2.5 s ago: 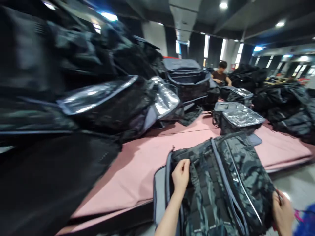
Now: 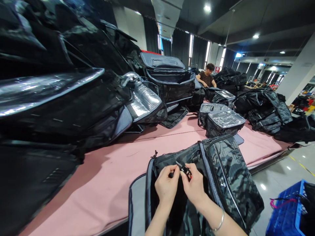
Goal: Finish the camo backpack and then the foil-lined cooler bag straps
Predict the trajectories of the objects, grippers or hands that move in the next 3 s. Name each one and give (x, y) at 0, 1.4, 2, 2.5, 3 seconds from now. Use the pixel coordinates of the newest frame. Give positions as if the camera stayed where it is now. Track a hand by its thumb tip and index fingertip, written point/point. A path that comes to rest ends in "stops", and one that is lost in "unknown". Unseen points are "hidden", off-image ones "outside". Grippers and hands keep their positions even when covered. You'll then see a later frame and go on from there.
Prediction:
left hand: (177, 168)/(177, 170) (178, 168)/(178, 169) (179, 167)/(179, 169) (177, 160)/(175, 161) (174, 162)/(173, 166)

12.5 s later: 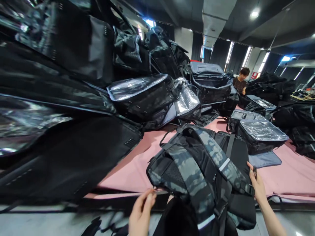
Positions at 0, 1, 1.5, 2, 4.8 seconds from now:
camo backpack: (204, 174) (204, 155) (204, 157) hidden (188, 147)
red and black thread snips: (255, 173) (213, 179) (215, 197) (217, 221) outside
right hand: (251, 171)/(249, 163) (216, 179)/(210, 170) (215, 181)/(209, 173) (216, 209)/(211, 205) (266, 220)/(264, 231)

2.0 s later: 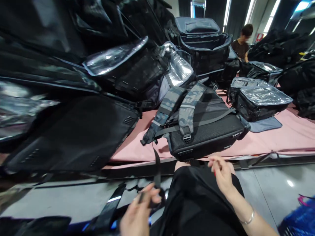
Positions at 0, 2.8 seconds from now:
red and black thread snips: (215, 170) (259, 178)
right hand: (214, 162)/(209, 160) (260, 168)/(258, 175)

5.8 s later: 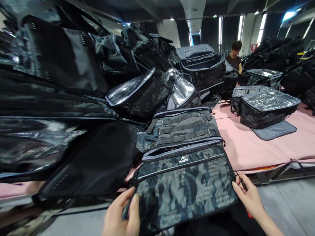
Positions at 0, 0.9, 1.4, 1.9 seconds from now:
left hand: (135, 200)/(132, 191) (169, 151)/(176, 151) (167, 159)/(173, 158) (169, 157)/(173, 155)
right hand: (234, 184)/(237, 185) (234, 184)/(237, 186) (234, 190)/(238, 192) (233, 185)/(236, 185)

